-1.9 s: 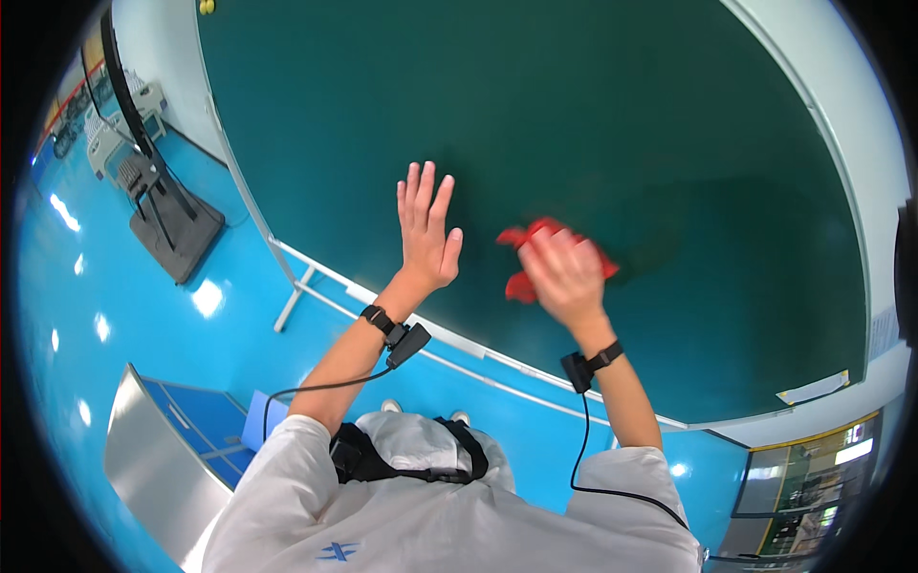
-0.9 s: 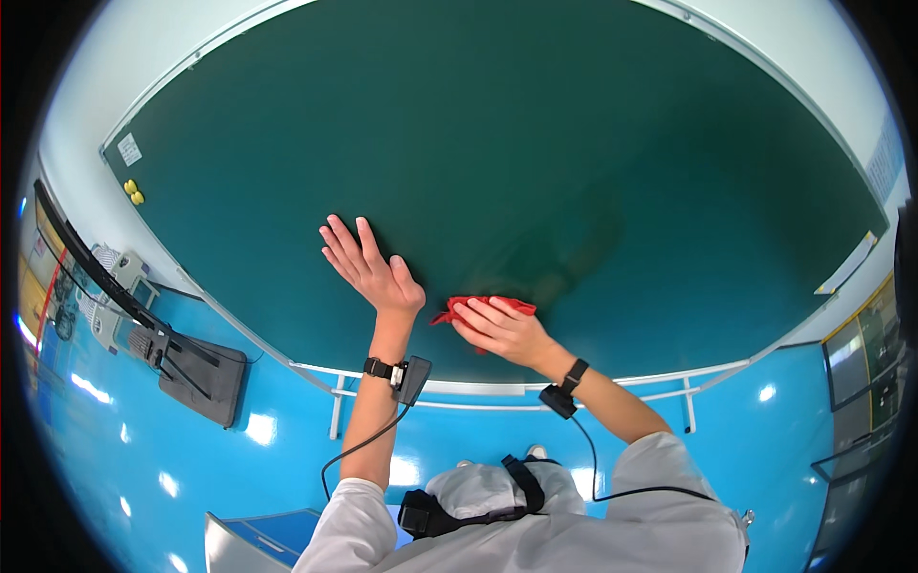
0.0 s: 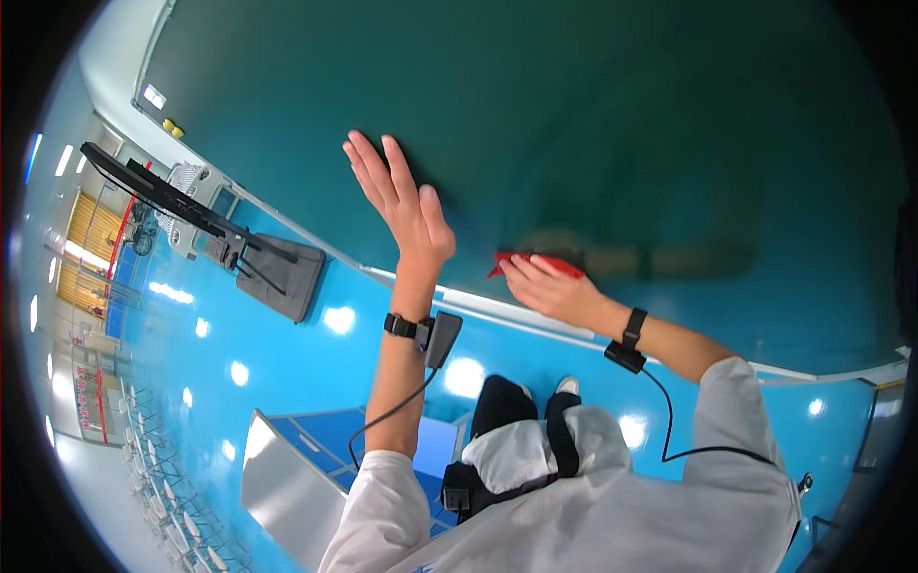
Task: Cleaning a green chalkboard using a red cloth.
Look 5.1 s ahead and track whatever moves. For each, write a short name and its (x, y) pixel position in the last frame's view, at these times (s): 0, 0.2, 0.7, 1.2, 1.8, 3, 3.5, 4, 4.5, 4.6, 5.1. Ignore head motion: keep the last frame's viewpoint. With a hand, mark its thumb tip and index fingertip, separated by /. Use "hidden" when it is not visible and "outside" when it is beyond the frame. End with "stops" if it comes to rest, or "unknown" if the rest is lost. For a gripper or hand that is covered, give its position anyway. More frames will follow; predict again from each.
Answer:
red cloth: (536, 266) (548, 239) (553, 102) (564, 252) (473, 222) outside outside hidden (667, 9) (770, 5) (902, 299)
left hand: (420, 191)/(381, 138) (425, 193)/(383, 140) (365, 194)/(323, 159) (377, 204)/(338, 163) (368, 203)/(336, 162) (373, 163)/(324, 116) (374, 156)/(323, 114) (377, 151)/(329, 108) (480, 161)/(403, 78) (513, 157)/(439, 71) (475, 138)/(413, 58)
right hand: (526, 288)/(513, 278) (538, 261)/(520, 249) (549, 141)/(510, 102) (554, 262)/(537, 260) (456, 236)/(439, 223) outside outside unknown

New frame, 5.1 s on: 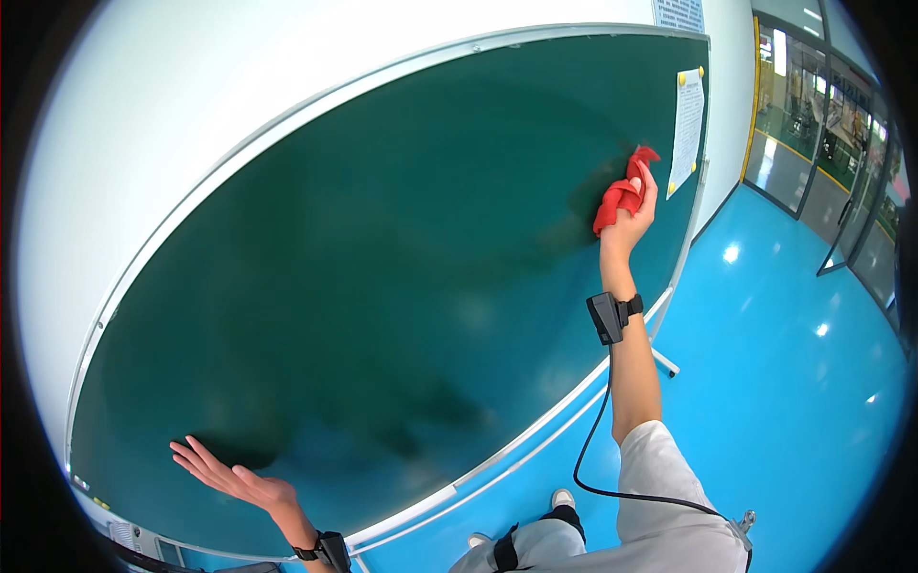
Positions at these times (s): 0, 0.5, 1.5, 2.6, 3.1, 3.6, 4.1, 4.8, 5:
red cloth: (624, 192) (382, 197) (595, 177) (602, 319) (580, 291) (566, 376) (532, 354) (468, 446) (445, 426)
left hand: (234, 465)/(186, 435) (232, 454)/(180, 435) (221, 452)/(171, 431) (214, 453)/(159, 436) (211, 454)/(157, 435) (208, 470)/(157, 451) (199, 493)/(158, 477) stops
right hand: (630, 174)/(632, 157) (379, 198)/(351, 178) (612, 158)/(618, 132) (610, 312)/(618, 298) (589, 289)/(605, 266) (569, 370)/(579, 357) (542, 351)/(565, 330) (470, 445)/(496, 432) (426, 436)/(460, 406)

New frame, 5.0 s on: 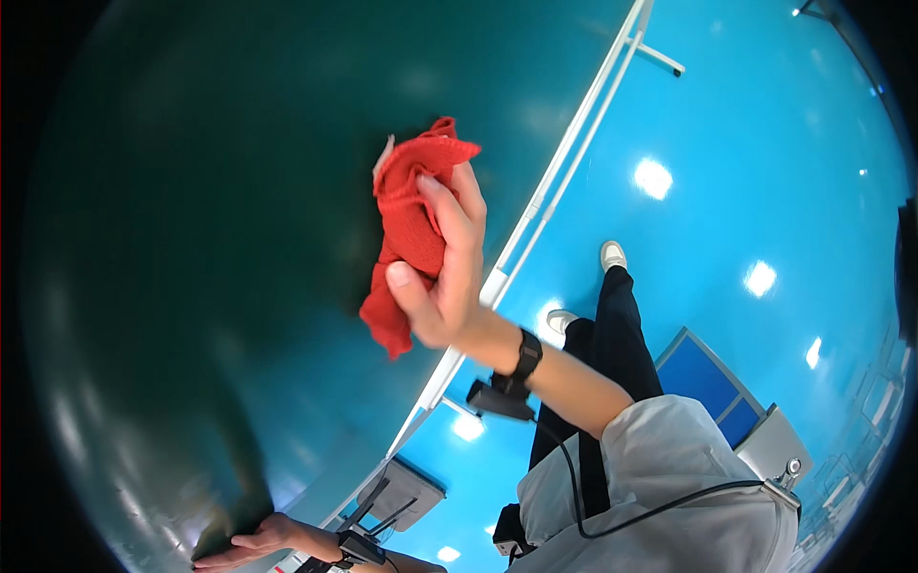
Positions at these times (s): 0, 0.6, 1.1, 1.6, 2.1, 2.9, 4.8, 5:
red cloth: (413, 229) (496, 223) (465, 276) (452, 270) (410, 348) (441, 295) hidden hidden
left hand: (229, 542)/(192, 560) (223, 540)/(187, 559) (234, 550)/(193, 561) (247, 555)/outside (248, 561)/outside (243, 563)/outside (277, 538)/(275, 545) (272, 532)/(265, 530)
right hand: (391, 267)/(419, 173) (490, 227)/(514, 194) (461, 281)/(479, 236) (462, 264)/(470, 232) (407, 351)/(423, 309) (433, 291)/(463, 253) unknown

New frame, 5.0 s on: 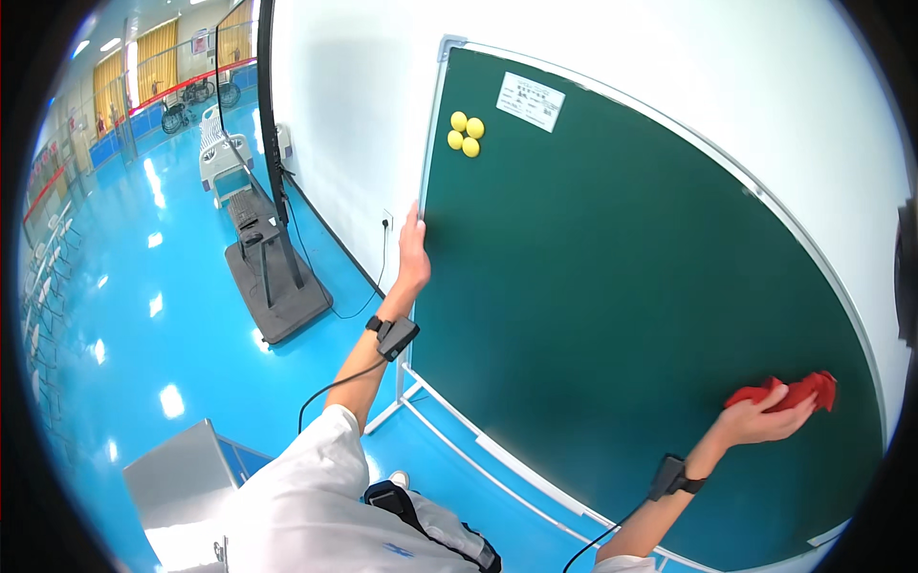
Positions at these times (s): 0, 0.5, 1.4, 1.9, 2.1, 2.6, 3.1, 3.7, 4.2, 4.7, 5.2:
red cloth: (785, 395) (568, 341) (575, 336) (574, 284) (513, 319) (601, 232) (558, 316) (610, 403) (803, 386) (806, 355) (694, 239)
left hand: (420, 225)/(412, 204) (426, 236)/(429, 219) (421, 237)/(419, 218) (429, 237)/(422, 212) (438, 240)/(434, 216) (433, 242)/(434, 216) (422, 244)/(420, 221) (428, 241)/(420, 218) (423, 238)/(413, 216) (419, 243)/(409, 222) (416, 243)/(406, 222)
right hand: (788, 385)/(814, 389) (557, 345)/(551, 327) (580, 342)/(580, 318) (560, 283)/(565, 256) (509, 318)/(500, 296) (582, 229)/(591, 197) (552, 323)/(544, 301) (605, 403)/(605, 390) (805, 374)/(828, 382) (811, 336)/(834, 341) (690, 245)/(714, 214)

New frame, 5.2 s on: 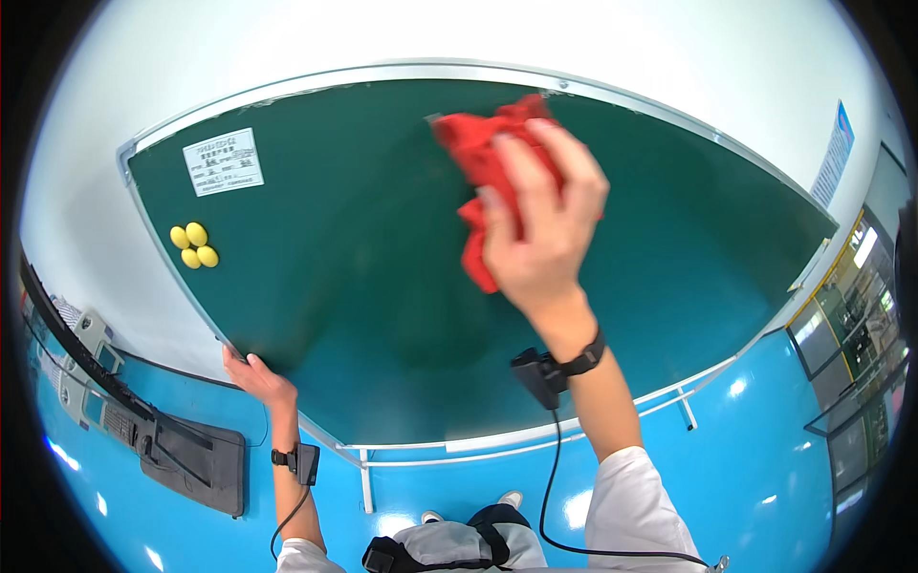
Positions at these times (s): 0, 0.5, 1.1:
red cloth: (505, 175) (727, 254) (616, 241)
right hand: (503, 181)/(515, 134) (738, 240)/(748, 235) (628, 236)/(641, 203)

